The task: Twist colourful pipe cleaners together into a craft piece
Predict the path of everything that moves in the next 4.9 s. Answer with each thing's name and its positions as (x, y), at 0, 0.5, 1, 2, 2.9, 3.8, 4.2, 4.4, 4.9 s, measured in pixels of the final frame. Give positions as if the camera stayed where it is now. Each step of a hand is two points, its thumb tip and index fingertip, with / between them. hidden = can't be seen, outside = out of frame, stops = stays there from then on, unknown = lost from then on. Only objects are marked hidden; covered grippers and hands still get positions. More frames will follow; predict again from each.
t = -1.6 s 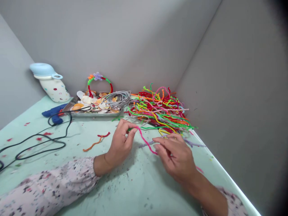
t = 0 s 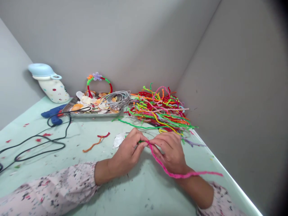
pink pipe cleaner twisted onto a thin wire with green wrap: (166, 172) (168, 160) (167, 151) (160, 140) (161, 134) (159, 130) (157, 132) (160, 131) (166, 129)
left hand: (146, 143)/(149, 144) (147, 144)/(150, 144) (148, 146)/(149, 148) (148, 149)/(149, 150) stops
right hand: (153, 144)/(150, 143) (152, 144)/(151, 145) (151, 147)/(152, 148) (152, 146)/(152, 150) (152, 144)/(154, 149) (152, 146)/(151, 145) (152, 147)/(151, 146) stops

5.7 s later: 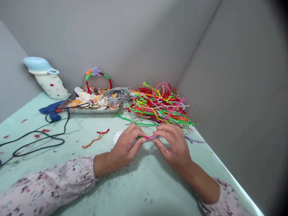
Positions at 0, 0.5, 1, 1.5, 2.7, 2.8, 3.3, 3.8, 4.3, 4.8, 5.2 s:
pink pipe cleaner twisted onto a thin wire with green wrap: (152, 137) (161, 128) (156, 127) (150, 139) (166, 159) (167, 161) (167, 166) (166, 165) (167, 161) (166, 157) (164, 141)
left hand: (145, 139)/(148, 140) (147, 139)/(150, 140) (142, 133)/(144, 135) (137, 128)/(139, 128) (145, 137)/(146, 136) (144, 136)/(146, 137) (145, 138)/(148, 140) (146, 140)/(149, 143) (147, 141)/(149, 141) (147, 142)/(149, 145) (147, 143)/(150, 145)
right hand: (155, 138)/(154, 134) (156, 138)/(152, 136) (146, 146)/(149, 133) (152, 145)/(155, 140) (152, 142)/(149, 140) (152, 141)/(150, 140) (152, 140)/(150, 138) (152, 141)/(151, 141) (151, 142)/(152, 142) (150, 145)/(152, 144) (150, 145)/(153, 146)

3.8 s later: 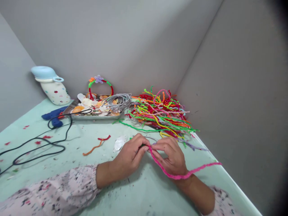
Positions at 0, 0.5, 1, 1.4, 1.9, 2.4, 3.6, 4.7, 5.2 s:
pink pipe cleaner twisted onto a thin wire with green wrap: (168, 175) (169, 169) (168, 166) (165, 148) (164, 146) (165, 143) (161, 132) (164, 134) (164, 133)

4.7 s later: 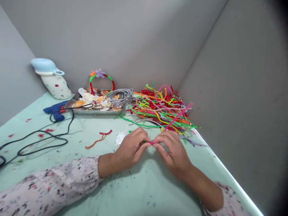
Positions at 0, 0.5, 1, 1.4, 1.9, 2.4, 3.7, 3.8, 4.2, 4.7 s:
pink pipe cleaner twisted onto a thin wire with green wrap: (166, 129) (166, 128) (166, 127) (165, 128) (155, 139) (154, 143) (164, 171) (166, 170) (169, 150) (167, 141)
left hand: (150, 144)/(151, 145) (150, 145)/(152, 146) (150, 143)/(151, 145) (149, 141)/(152, 143) (145, 133)/(147, 134) (137, 124)/(139, 126) (151, 140)/(152, 142) stops
right hand: (155, 143)/(154, 144) (157, 143)/(154, 145) (157, 142)/(153, 145) (157, 142)/(153, 142) (155, 148)/(154, 139) (161, 149)/(162, 145) (156, 143)/(155, 141) (156, 143)/(155, 141) (155, 144)/(155, 143) (154, 144)/(154, 142)

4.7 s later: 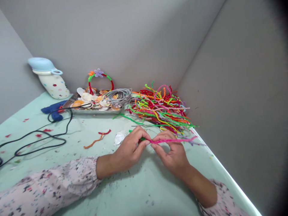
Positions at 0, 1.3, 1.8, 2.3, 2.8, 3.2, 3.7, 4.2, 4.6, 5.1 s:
pink pipe cleaner twisted onto a thin wire with green wrap: (166, 140) (160, 131) (159, 130) (157, 129) (156, 127) (154, 129) (153, 128) (155, 129) (158, 131) (154, 135)
right hand: (153, 143)/(153, 141) (155, 140)/(156, 147) (155, 140)/(158, 149) (155, 141)/(155, 141) (154, 142)/(154, 142) (154, 142)/(153, 141) (154, 142)/(154, 141) (154, 143)/(154, 143) (154, 143)/(153, 144) (154, 141)/(154, 140)

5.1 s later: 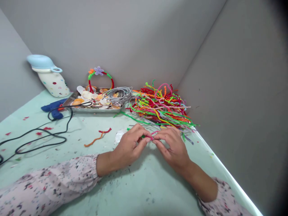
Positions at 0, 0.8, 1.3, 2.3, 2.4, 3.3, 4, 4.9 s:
pink pipe cleaner twisted onto a thin wire with green wrap: (155, 133) (154, 132) (155, 130) (162, 166) (161, 165) (159, 175) (170, 157) (163, 132)
left hand: (149, 139)/(153, 139) (142, 131)/(144, 131) (138, 127)/(139, 127) (147, 140)/(149, 141) stops
right hand: (155, 140)/(154, 139) (148, 151)/(148, 133) (151, 160)/(146, 153) (156, 142)/(153, 141) (155, 142)/(152, 141) (153, 142)/(152, 140) (154, 143)/(151, 141) (152, 139)/(153, 140)

